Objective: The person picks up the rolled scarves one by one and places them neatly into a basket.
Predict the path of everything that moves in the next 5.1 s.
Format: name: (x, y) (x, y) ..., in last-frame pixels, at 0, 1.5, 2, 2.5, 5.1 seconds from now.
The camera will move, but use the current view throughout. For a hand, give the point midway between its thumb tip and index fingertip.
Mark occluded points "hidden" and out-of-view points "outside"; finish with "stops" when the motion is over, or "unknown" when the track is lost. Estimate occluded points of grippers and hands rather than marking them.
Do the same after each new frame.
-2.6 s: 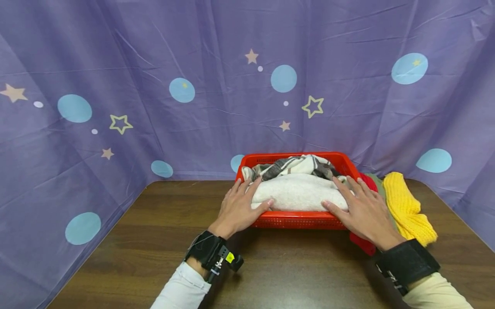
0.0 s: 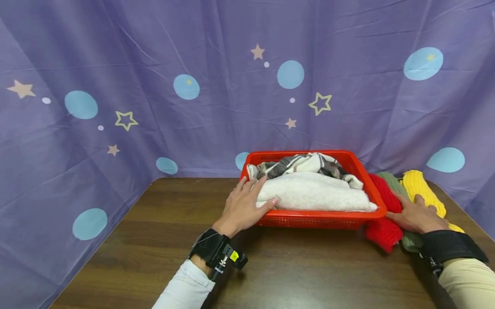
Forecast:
yellow knitted scarf: (426, 196) hidden hidden (429, 146) (298, 154)

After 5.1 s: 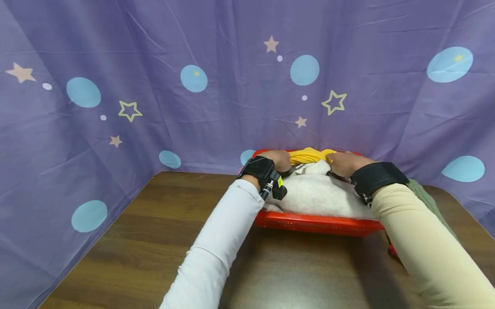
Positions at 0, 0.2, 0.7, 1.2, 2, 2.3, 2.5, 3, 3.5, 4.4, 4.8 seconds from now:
left hand: (279, 168) (283, 157) (267, 178) (272, 177) (280, 184) unknown
right hand: (323, 159) (328, 156) (340, 186) (335, 189) stops

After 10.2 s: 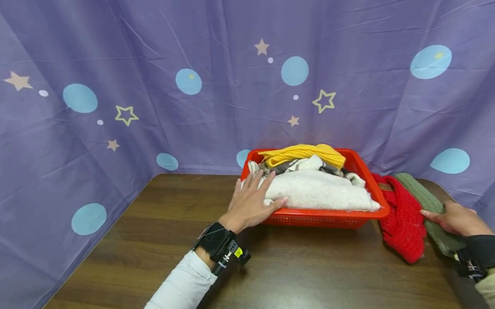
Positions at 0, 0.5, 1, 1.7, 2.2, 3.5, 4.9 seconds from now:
green knitted scarf: hidden hidden (438, 174) (332, 153) (312, 146) (305, 164) (307, 161)

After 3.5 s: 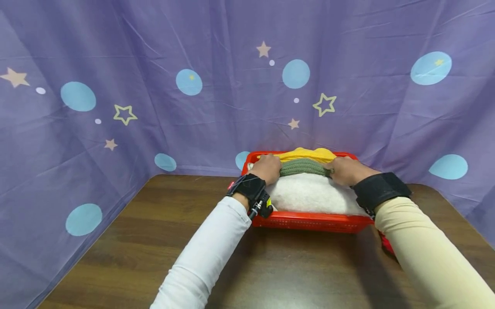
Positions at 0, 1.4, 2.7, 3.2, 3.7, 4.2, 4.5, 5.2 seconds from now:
left hand: (271, 172) (267, 183) unknown

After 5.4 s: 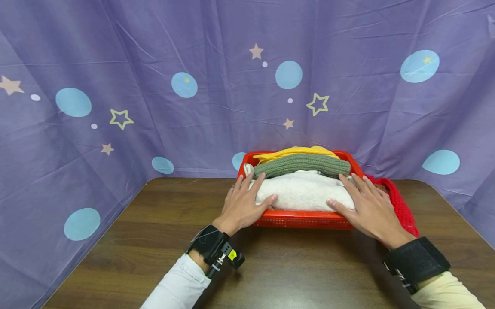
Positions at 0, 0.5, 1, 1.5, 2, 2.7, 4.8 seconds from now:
red knitted scarf: (400, 208) (400, 208) (400, 208) (400, 208) (400, 208) (400, 208) (413, 211)

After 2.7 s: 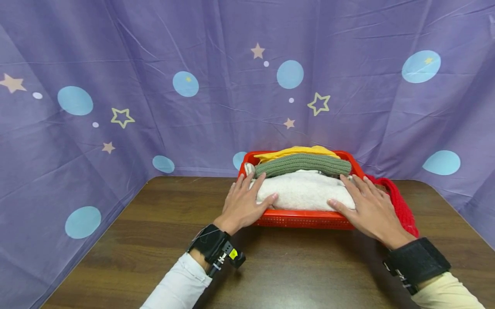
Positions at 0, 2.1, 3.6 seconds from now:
red knitted scarf: (401, 208) (414, 211) (304, 159)
right hand: (330, 188) (414, 201) (300, 152)

